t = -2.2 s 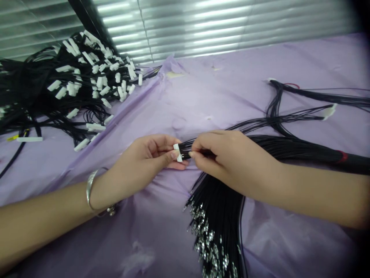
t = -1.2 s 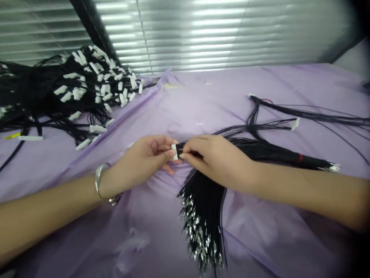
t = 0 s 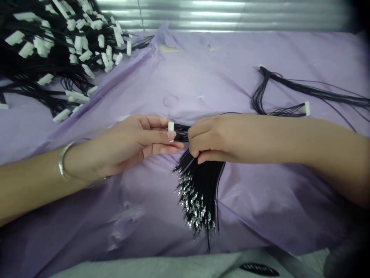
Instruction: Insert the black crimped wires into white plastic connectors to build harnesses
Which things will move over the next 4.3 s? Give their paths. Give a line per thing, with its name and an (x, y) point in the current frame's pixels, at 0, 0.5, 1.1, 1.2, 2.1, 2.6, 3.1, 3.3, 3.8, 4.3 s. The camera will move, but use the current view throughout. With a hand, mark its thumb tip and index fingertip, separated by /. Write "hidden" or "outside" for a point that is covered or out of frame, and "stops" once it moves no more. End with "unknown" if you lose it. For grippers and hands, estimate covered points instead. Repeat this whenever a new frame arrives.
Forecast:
single black crimped wire: (191, 161) (183, 148) (184, 130) (184, 130) (183, 132) (184, 131) (184, 133) (182, 133) stops
right hand: (199, 159)/(206, 165) (191, 146)/(191, 151) (195, 132)/(195, 135) (195, 132)/(195, 135) (190, 130)/(194, 136) (191, 131)/(193, 137) (192, 132)/(191, 139) (192, 133)/(191, 139) (189, 133)/(189, 141) (187, 132)/(186, 139)

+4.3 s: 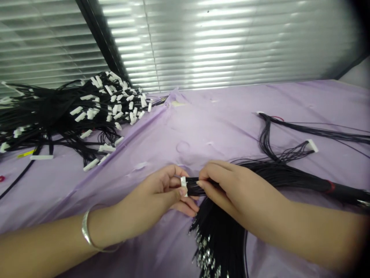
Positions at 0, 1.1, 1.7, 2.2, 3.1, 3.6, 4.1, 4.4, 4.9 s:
black wire harness with white connectors: (185, 185) (192, 195) (190, 192) (190, 195) (185, 180) stops
single black crimped wire: (195, 181) (196, 191) (202, 186) (200, 190) hidden hidden hidden hidden hidden
single black crimped wire: hidden hidden hidden hidden hidden (192, 191) (194, 176) stops
left hand: (196, 192)/(192, 182) (198, 198)/(206, 198) (197, 194)/(205, 194) (197, 197)/(207, 195) (188, 178)/(193, 180) (190, 181)/(199, 185) (190, 182)/(194, 184) (188, 180)/(192, 183) (187, 180)/(190, 182)
right hand: (203, 182)/(202, 189) (203, 192)/(201, 195) (212, 191)/(220, 201) (206, 191)/(217, 204) (217, 202)/(216, 211) (202, 187)/(202, 193) (202, 179)/(204, 184) (203, 180)/(205, 186) (201, 177)/(203, 184)

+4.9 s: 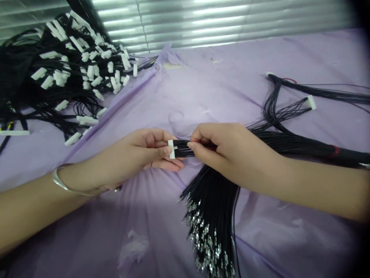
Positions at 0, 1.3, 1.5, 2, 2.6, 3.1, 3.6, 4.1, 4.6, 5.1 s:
single black crimped wire: hidden hidden hidden hidden hidden (189, 157) (188, 152) (184, 148) (183, 149) hidden
left hand: (178, 150)/(181, 152) (176, 148)/(185, 146) (176, 144)/(186, 144) (182, 148)/(189, 148) (181, 144)/(188, 147) (181, 147)/(189, 145) (181, 150)/(187, 146) (180, 151)/(187, 143) (178, 150)/(190, 143) (180, 148)/(190, 140)
right hand: (193, 146)/(195, 153) (189, 146)/(191, 144) (188, 144)/(190, 145) (188, 145)/(189, 147) (200, 177)/(201, 177) (196, 159)/(197, 163) (197, 151)/(198, 155) (188, 148)/(194, 150) (190, 149)/(191, 151) (196, 145)/(192, 146)

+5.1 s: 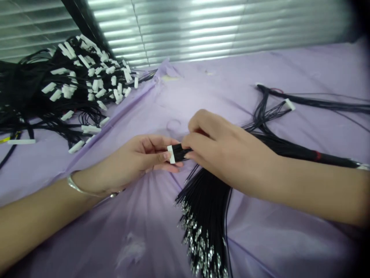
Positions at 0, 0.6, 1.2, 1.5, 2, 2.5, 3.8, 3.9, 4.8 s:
black wire harness with white connectors: (172, 154) (170, 147) (170, 146) (172, 152) (172, 155) (173, 154) (174, 156) (175, 154) (170, 158)
single black crimped wire: hidden (194, 173) (184, 165) (186, 153) (186, 156) (186, 155) (180, 159) (180, 157) hidden
left hand: (178, 155)/(187, 147) (171, 148)/(178, 140) (173, 149)/(180, 141) (178, 153)/(183, 146) (178, 155)/(183, 148) (178, 155)/(185, 148) (181, 157)/(189, 147) (182, 157)/(189, 146) (178, 154)/(187, 150)
right hand: (193, 151)/(190, 153) (204, 164)/(203, 169) (195, 160)/(191, 166) (194, 153)/(196, 161) (196, 154)/(197, 164) (194, 154)/(194, 159) (185, 157)/(187, 164) (186, 156)/(187, 164) (196, 167)/(186, 166)

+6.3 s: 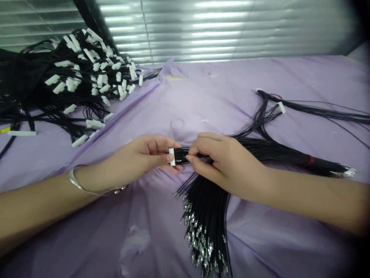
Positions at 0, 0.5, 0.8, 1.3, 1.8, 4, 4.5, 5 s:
left hand: (180, 157)/(190, 151) (181, 156)/(187, 153) (179, 156)/(187, 151) (179, 158)/(191, 154) (179, 158)/(192, 150) (203, 235)/(217, 182) (55, 74)/(62, 76) (24, 83)/(14, 74)
right hand: (191, 159)/(191, 163) (190, 157)/(194, 165) (191, 160)/(195, 167) (192, 161)/(193, 163) (186, 167)/(186, 162) (314, 81)/(330, 42) (251, 119)/(247, 95) (247, 119)/(241, 106)

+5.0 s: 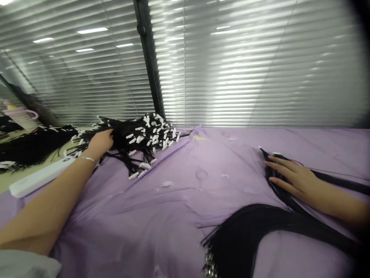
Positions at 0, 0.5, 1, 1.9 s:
left hand: (118, 133)/(115, 128) (119, 136)/(116, 133) (124, 137)/(124, 133) (126, 110)/(127, 107)

